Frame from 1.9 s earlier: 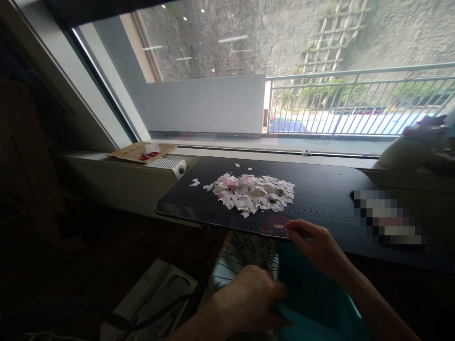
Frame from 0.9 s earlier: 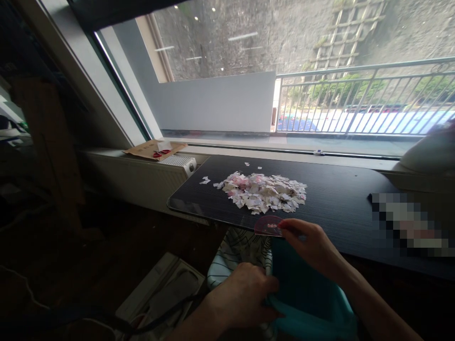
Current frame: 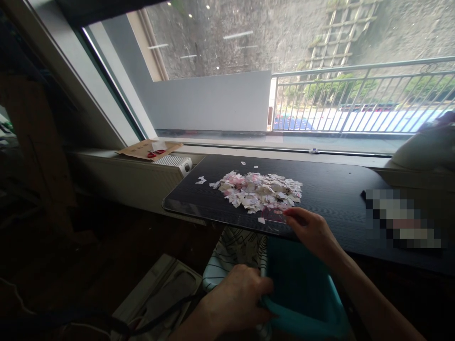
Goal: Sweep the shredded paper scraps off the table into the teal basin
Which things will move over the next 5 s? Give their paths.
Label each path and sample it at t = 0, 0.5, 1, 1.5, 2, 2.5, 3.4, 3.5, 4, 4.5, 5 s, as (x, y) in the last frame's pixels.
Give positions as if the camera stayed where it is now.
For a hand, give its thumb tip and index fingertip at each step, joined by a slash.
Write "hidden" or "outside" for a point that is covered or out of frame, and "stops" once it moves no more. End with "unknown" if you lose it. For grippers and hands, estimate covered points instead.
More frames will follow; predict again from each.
pink transparent protractor: (276, 215) (275, 218) (274, 216) (279, 214) (271, 216) (308, 202) (302, 206) (300, 207) (302, 209) (305, 215) (304, 213)
teal plastic basin: (304, 288) (304, 289) (304, 288) (304, 289) (304, 289) (299, 287) (298, 286) (297, 287) (297, 286) (296, 281) (295, 280)
left hand: (271, 323)/(262, 306) (273, 324)/(265, 306) (274, 325)/(265, 306) (274, 323)/(265, 306) (274, 324)/(265, 306) (267, 317)/(261, 306) (263, 311)/(261, 307) (263, 311)/(262, 308) (262, 312)/(261, 308) (264, 308)/(263, 303) (267, 308)/(263, 303)
right hand: (287, 218)/(281, 214) (289, 220)/(283, 217) (285, 219)/(280, 216) (290, 216)/(285, 214) (283, 222)/(279, 219) (316, 208)/(312, 202) (314, 211)/(309, 205) (311, 212)/(307, 206) (316, 212)/(311, 207) (320, 214)/(313, 210) (320, 213)/(313, 209)

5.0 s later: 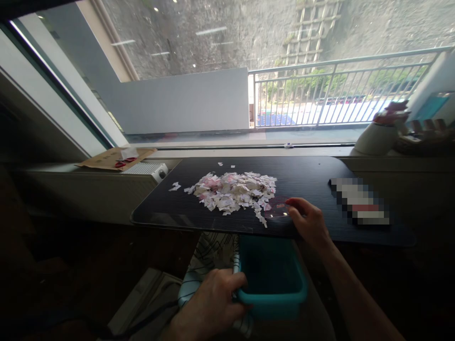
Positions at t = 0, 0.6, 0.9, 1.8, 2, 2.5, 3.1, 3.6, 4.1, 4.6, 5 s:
pink transparent protractor: (277, 208) (269, 212) (276, 214) (273, 212) (272, 210) (272, 216) (270, 207) (268, 209) (275, 209) (275, 226) (285, 200)
teal plastic basin: (271, 276) (310, 292) (316, 293) (312, 291) (309, 290) (309, 289) (306, 288) (304, 289) (303, 288) (313, 290) (307, 289)
light blue bin with striped liner: (210, 266) (239, 266) (243, 266) (241, 265) (239, 264) stops
left hand: (244, 309)/(240, 304) (276, 327)/(267, 313) (283, 331)/(273, 311) (282, 327)/(270, 306) (279, 325)/(267, 305) (279, 324)/(267, 306) (273, 318)/(263, 303) (273, 318)/(263, 303) (274, 319)/(262, 302) (281, 322)/(269, 304) (276, 320)/(265, 303)
right hand: (290, 207)/(285, 203) (284, 212)/(278, 208) (287, 215)/(282, 210) (284, 215)/(281, 210) (285, 211)/(281, 207) (284, 216)/(280, 213) (282, 210)/(279, 206) (281, 210)/(277, 206) (285, 213)/(282, 209) (289, 227)/(286, 223) (295, 205)/(293, 201)

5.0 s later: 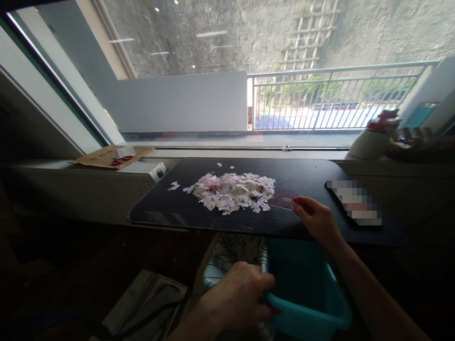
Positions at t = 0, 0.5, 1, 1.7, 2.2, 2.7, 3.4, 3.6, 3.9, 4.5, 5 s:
pink transparent protractor: (284, 201) (284, 208) (283, 208) (281, 212) (272, 224) (273, 219) (276, 223) (274, 220) (268, 223) (271, 202) (269, 199)
left hand: (274, 319)/(264, 302) (273, 317)/(264, 303) (273, 318)/(264, 304) (277, 321)/(267, 305) (281, 325)/(270, 306) (281, 323)/(271, 304) (281, 322)/(269, 303) (280, 321)/(268, 303) (277, 318)/(266, 300) stops
right hand: (294, 206)/(292, 202) (294, 210)/(291, 207) (294, 211)/(291, 207) (293, 215)/(290, 212) (285, 223)/(281, 220) (284, 221)/(280, 217) (288, 222)/(284, 220) (285, 222)/(281, 219) (280, 224)/(276, 221) (282, 206)/(279, 203) (279, 202)/(277, 199)

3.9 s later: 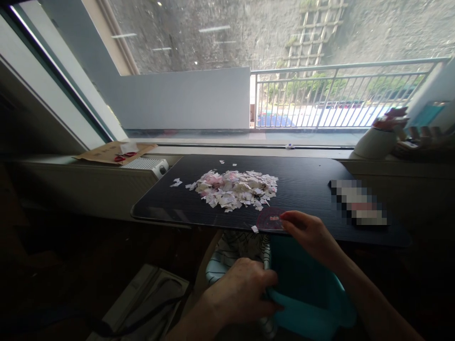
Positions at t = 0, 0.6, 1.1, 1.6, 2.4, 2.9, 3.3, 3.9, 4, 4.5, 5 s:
pink transparent protractor: (271, 221) (274, 200) (272, 197) (282, 205) (278, 217) (276, 223) (278, 218) (270, 209) (273, 207) (271, 210) (268, 222)
teal plastic basin: (310, 285) (308, 283) (309, 285) (309, 286) (319, 287) (320, 288) (316, 285) (294, 279) (295, 280) (300, 280) (308, 281)
light blue bin with striped liner: (238, 259) (238, 259) (239, 259) (239, 259) (245, 259) (245, 259) (243, 257) (228, 257) (229, 257) (232, 255) (237, 255)
left hand: (279, 314)/(267, 297) (278, 315)/(267, 297) (277, 315)/(268, 298) (278, 316)/(268, 299) (287, 320)/(274, 299) (287, 321)/(275, 300) (284, 317)/(272, 298) (266, 306)/(257, 291) (267, 308)/(258, 292) (270, 306)/(260, 291) (277, 310)/(265, 291)
right hand: (282, 222)/(279, 219) (285, 204)/(282, 201) (282, 200)/(279, 197) (293, 208)/(290, 205) (291, 217)/(288, 214) (290, 222)/(285, 220) (290, 218)/(286, 217) (280, 207)/(278, 205) (282, 208)/(279, 205) (282, 215)/(279, 211) (280, 223)/(277, 220)

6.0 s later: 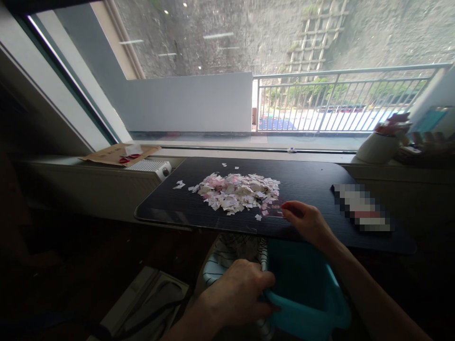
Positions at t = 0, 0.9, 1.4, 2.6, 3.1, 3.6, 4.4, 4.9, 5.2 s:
pink transparent protractor: (272, 209) (258, 221) (272, 213) (270, 213) (260, 224) (276, 203) (279, 208) (278, 218) (284, 216)
teal plastic basin: (306, 286) (303, 283) (300, 283) (312, 286) (310, 286) (287, 280) (275, 276) stops
light blue bin with striped liner: (235, 260) (233, 259) (231, 261) (240, 258) (239, 258) (221, 259) (212, 260) stops
left hand: (275, 316)/(264, 298) (272, 314)/(261, 296) (267, 315)/(258, 297) (281, 315)/(270, 294) (280, 314)/(269, 293) (258, 306)/(251, 293) (245, 297)/(243, 290) (244, 295)/(243, 289) (248, 296)/(246, 289)
right hand: (283, 211)/(280, 208) (271, 221)/(267, 219) (284, 218)/(281, 214) (280, 218)/(277, 215) (273, 226)/(269, 223) (287, 210)/(284, 205) (288, 213)/(285, 210) (292, 222)/(289, 220) (296, 221)/(293, 218)

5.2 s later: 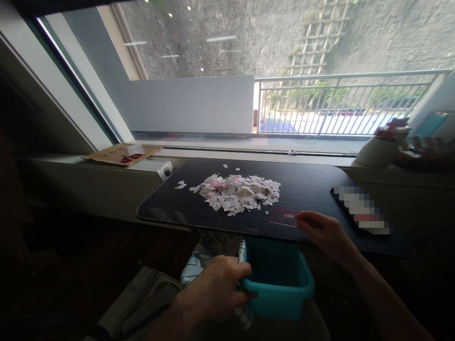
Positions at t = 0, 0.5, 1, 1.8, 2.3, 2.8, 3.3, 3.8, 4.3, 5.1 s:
pink transparent protractor: (285, 218) (270, 204) (271, 211) (261, 214) (273, 218) (258, 223) (267, 216) (272, 206) (274, 210) (280, 226)
teal plastic basin: (277, 277) (295, 285) (299, 286) (304, 287) (311, 289) (304, 285) (300, 284) (276, 275) (269, 274) (270, 272)
light blue bin with striped liner: (214, 259) (229, 262) (231, 263) (235, 260) (240, 259) (236, 259) (232, 259) (214, 259) (208, 257) (210, 256)
left hand: (248, 297)/(246, 289) (265, 311)/(256, 296) (269, 318)/(259, 298) (275, 318)/(264, 297) (282, 318)/(269, 295) (276, 314)/(266, 293) (270, 315)/(260, 295) (246, 296)/(241, 287) (240, 293)/(237, 284) (242, 288)/(241, 281)
right hand: (297, 223)/(294, 220) (281, 209)/(277, 208) (280, 212)/(276, 210) (274, 215)/(271, 214) (282, 225)/(279, 223) (271, 225)/(267, 224) (279, 219)/(275, 217) (283, 209)/(279, 207) (284, 213)/(280, 209) (292, 228)/(288, 226)

